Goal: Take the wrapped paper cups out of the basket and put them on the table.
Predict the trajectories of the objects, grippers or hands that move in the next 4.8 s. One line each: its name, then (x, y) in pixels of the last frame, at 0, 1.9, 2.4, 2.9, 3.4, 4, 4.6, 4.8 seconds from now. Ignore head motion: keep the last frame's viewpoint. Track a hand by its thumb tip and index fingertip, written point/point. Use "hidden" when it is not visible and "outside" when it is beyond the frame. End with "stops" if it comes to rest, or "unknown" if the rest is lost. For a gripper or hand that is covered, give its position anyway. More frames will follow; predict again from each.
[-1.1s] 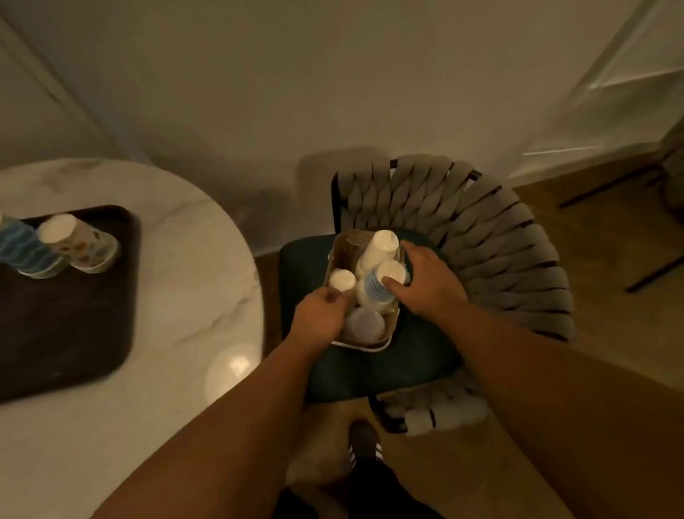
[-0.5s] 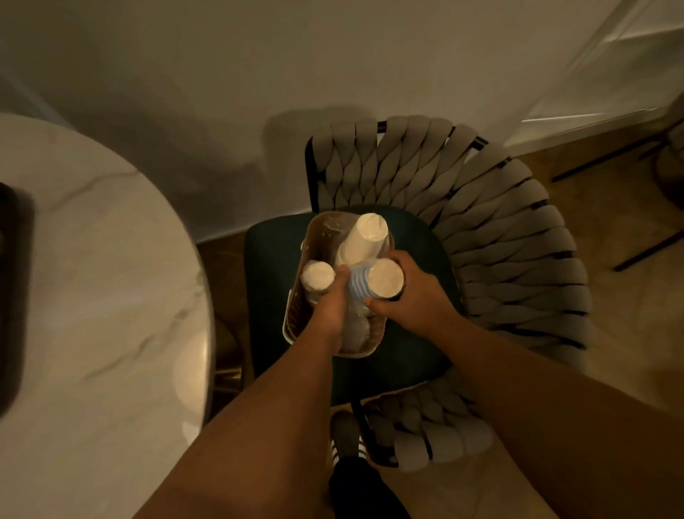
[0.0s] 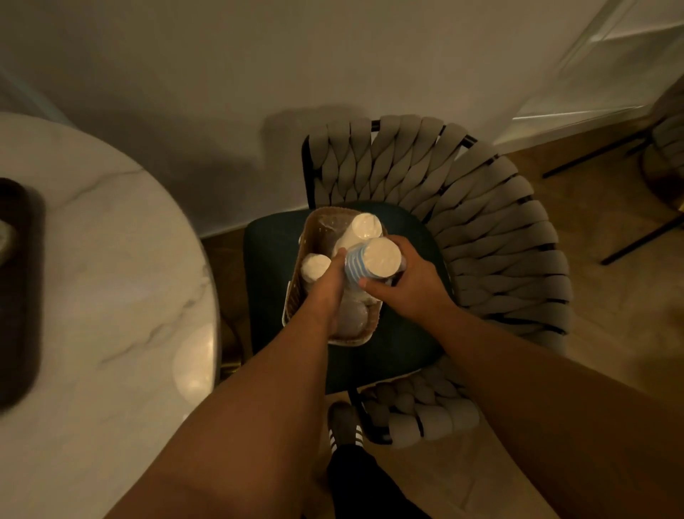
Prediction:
wrapped blue striped cup stack: (367, 265) (46, 323) stops
wrapped floral cup stack: (315, 271) (315, 271) (315, 271) (324, 267) (326, 272) (325, 270) (281, 249) (196, 272)
left hand: (348, 251)/(349, 270) outside/(14, 431) (300, 283)/(309, 290) (318, 257)/(328, 271) (315, 249)/(324, 265) (319, 253)/(329, 263) (265, 226)/(303, 232) (166, 261)/(214, 249)
right hand: (359, 281)/(379, 238) (58, 341)/(104, 300) (333, 294)/(347, 274) (315, 273)/(316, 252) (318, 281)/(322, 252) (316, 278)/(322, 244) (255, 269)/(289, 217) (151, 317)/(188, 238)

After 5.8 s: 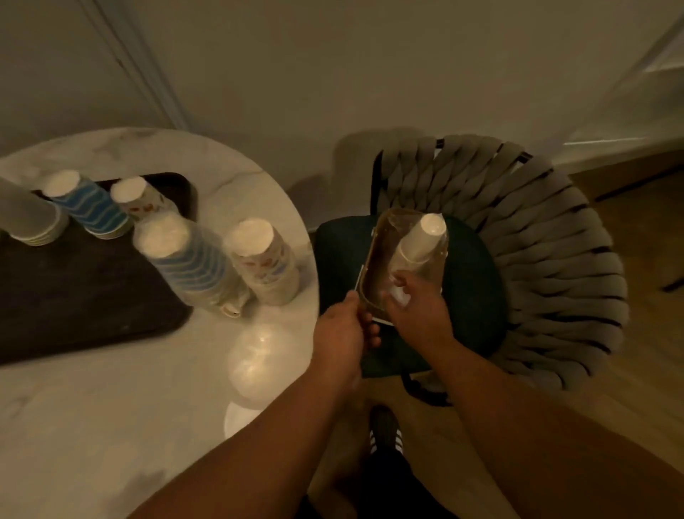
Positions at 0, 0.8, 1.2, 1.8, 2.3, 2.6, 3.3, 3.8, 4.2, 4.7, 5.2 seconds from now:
wrapped translucent plastic cup stack: (399, 295) (404, 298) (403, 301) (412, 276) (406, 281) (311, 344) (198, 330) (184, 340) (189, 336) (195, 332) (195, 332)
left hand: (349, 294)/(368, 310) (403, 276)/(402, 292) (409, 281)/(408, 299) (415, 262)/(412, 280) (410, 241)/(416, 262) (281, 300)/(304, 331) (190, 363)/(204, 343) (161, 363)/(170, 335) (189, 318)/(195, 304) (407, 244)/(411, 250) (406, 235)/(411, 247)
right hand: (378, 290)/(389, 271) (402, 307)/(405, 303) (403, 308)/(409, 314) (407, 289)/(417, 271) (432, 268)/(426, 260) (313, 336)/(314, 309) (177, 365)/(198, 308) (161, 384)/(184, 313) (235, 339)/(262, 288) (430, 252)/(450, 221) (423, 238)/(430, 220)

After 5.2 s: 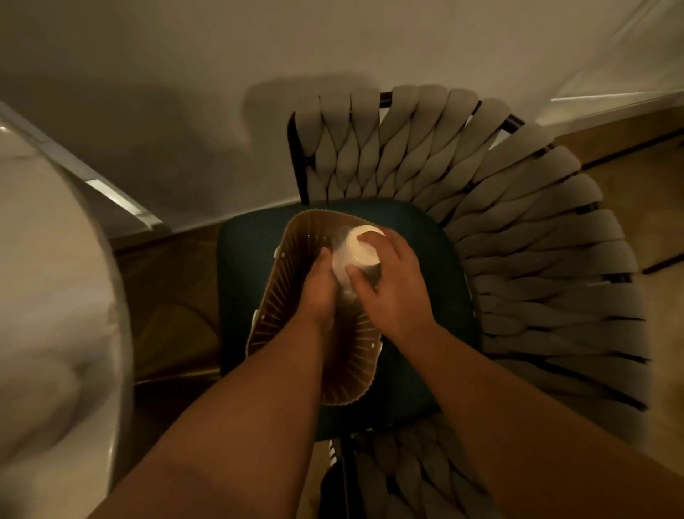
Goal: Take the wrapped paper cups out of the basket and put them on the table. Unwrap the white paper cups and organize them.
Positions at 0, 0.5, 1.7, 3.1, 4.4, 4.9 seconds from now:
clear plastic wrapper with yellow label: (352, 255) (356, 255) hidden hidden outside hidden
right hand: (349, 265)/(363, 233) (361, 254)/(380, 230) unknown

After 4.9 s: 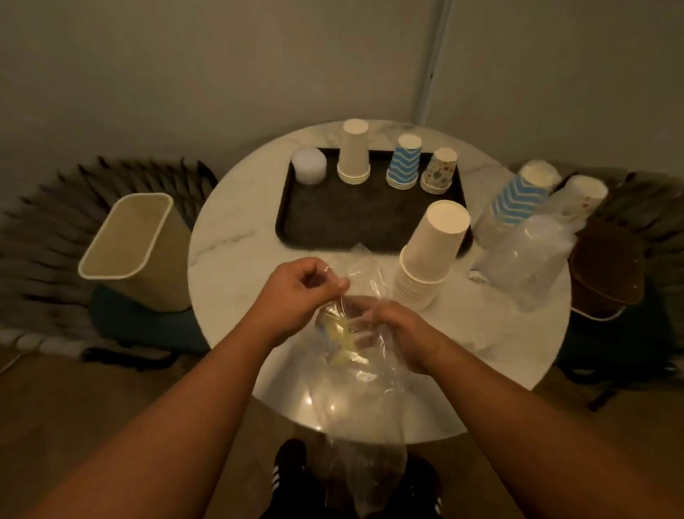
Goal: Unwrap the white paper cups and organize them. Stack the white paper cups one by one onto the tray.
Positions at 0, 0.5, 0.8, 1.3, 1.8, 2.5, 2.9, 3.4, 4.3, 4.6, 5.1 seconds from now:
tall white paper cup stack: (430, 257) (430, 257) (430, 257) (430, 257) (430, 257) (430, 257) (430, 257) (430, 257) (430, 257) (430, 257) (414, 243)
clear plastic wrapper with yellow label: (356, 358) (301, 305) (286, 293) (237, 248) (275, 326) (300, 311) (290, 308) (258, 255) (257, 244) stops
white paper cup: (436, 240) (436, 240) (436, 240) (436, 240) (436, 240) (436, 240) (436, 240) (436, 240) (436, 240) (436, 240) (416, 225)
left hand: (350, 283)/(338, 287) (283, 255)/(271, 221) (254, 246)/(253, 242) (198, 226)/(194, 176) (228, 360)/(234, 357) (279, 318)/(293, 297) (267, 320)/(289, 303) (249, 294)/(259, 274) (288, 258)/(291, 245) (407, 302)/(384, 246) (444, 277)/(411, 246)
right hand: (358, 320)/(334, 303) (324, 255)/(310, 264) (299, 289)/(305, 272) (266, 230)/(268, 218) (293, 371)/(297, 363) (325, 295)/(335, 309) (288, 329)/(301, 302) (265, 281)/(286, 258) (327, 324)/(337, 315) (402, 313)/(446, 290) (391, 301)/(418, 253)

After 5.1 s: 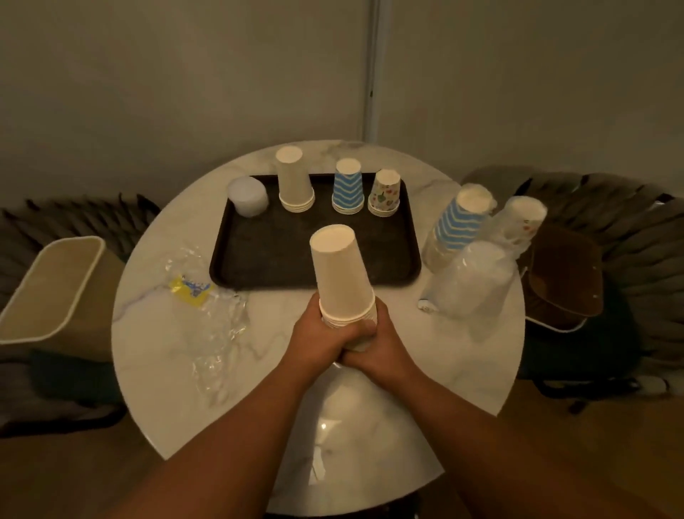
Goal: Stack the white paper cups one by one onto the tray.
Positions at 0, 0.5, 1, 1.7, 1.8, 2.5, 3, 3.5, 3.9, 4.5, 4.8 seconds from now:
tall white paper cup stack: (344, 287) (288, 243) (270, 202) (292, 207) (293, 207) (296, 200) (331, 225) (334, 215) (324, 215) (308, 218) (322, 213)
white paper cup: (341, 271) (271, 191) (238, 148) (270, 144) (270, 143) (257, 149) (244, 89) (283, 162) (266, 148) stops
white paper cup: hidden hidden hidden hidden hidden hidden (327, 173) (331, 164) (319, 165) (263, 125) (266, 96)
white paper cup: hidden hidden hidden hidden hidden hidden hidden hidden hidden (276, 169) (293, 152)
left hand: (377, 325)/(346, 287) (303, 239)/(290, 208) (294, 179)/(267, 169) (314, 192)/(287, 158) (315, 191)/(287, 158) (311, 156)/(268, 165) (281, 110)/(246, 87) (304, 182)/(282, 155) (289, 147)/(267, 133) (281, 99)/(260, 108) (290, 90)/(263, 74)
right hand: (327, 351)/(353, 295) (269, 275)/(299, 239) (255, 229)/(289, 200) (269, 230)/(294, 195) (271, 229)/(297, 195) (275, 227)/(312, 189) (317, 225)/(332, 225) (324, 215)/(332, 225) (316, 219)/(324, 217) (290, 227)/(318, 205) (307, 219)/(338, 203)

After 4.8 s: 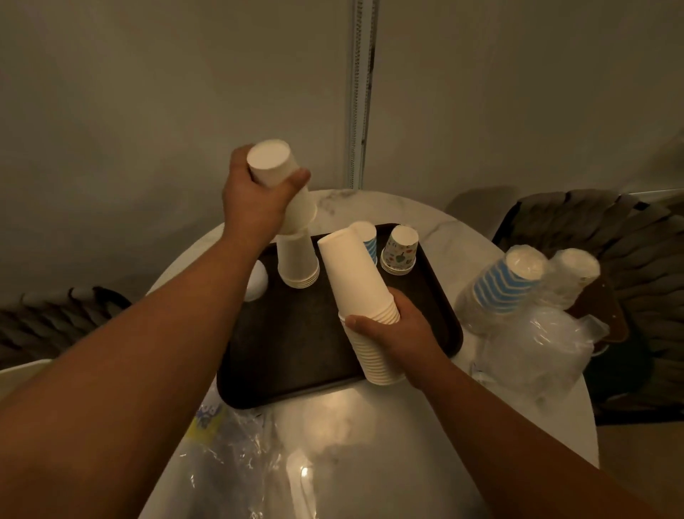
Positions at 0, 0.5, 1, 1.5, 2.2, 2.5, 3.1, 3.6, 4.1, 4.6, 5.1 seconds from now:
tall white paper cup stack: (363, 307) (370, 308) (349, 302) (356, 309) (370, 296) (369, 299) (350, 312) (371, 301) (375, 300) (355, 301) (369, 313)
white paper cup: (282, 184) (300, 246) (289, 232) (289, 232) hidden hidden hidden hidden hidden hidden hidden
white paper cup: (354, 271) (362, 271) (340, 259) (329, 253) (300, 237) (300, 237) (306, 240) (306, 240) hidden hidden hidden
white paper cup: hidden hidden hidden hidden (366, 262) (364, 263) (340, 275) (292, 180) (300, 239) (294, 230) (294, 230)
white paper cup: hidden hidden hidden hidden hidden hidden hidden (366, 270) (371, 269) (347, 264) (339, 250)
left hand: (303, 168)/(262, 149) (315, 223)/(290, 203) (355, 246)/(334, 241) (342, 228)/(303, 236) (317, 242)/(282, 218) (316, 244)/(273, 220) (357, 246)/(329, 246) (316, 167)/(276, 146) (321, 236)/(284, 214) (369, 247)/(338, 232) (360, 223)/(330, 225)
right hand: (345, 318)/(373, 287) (352, 318)/(377, 291) (326, 325)/(344, 293) (328, 321)/(350, 279) (350, 313)/(378, 281) (349, 314)/(374, 286) (332, 334)/(355, 296) (350, 318)/(381, 285) (355, 316)/(386, 284) (338, 318)/(356, 292) (339, 321)/(365, 285)

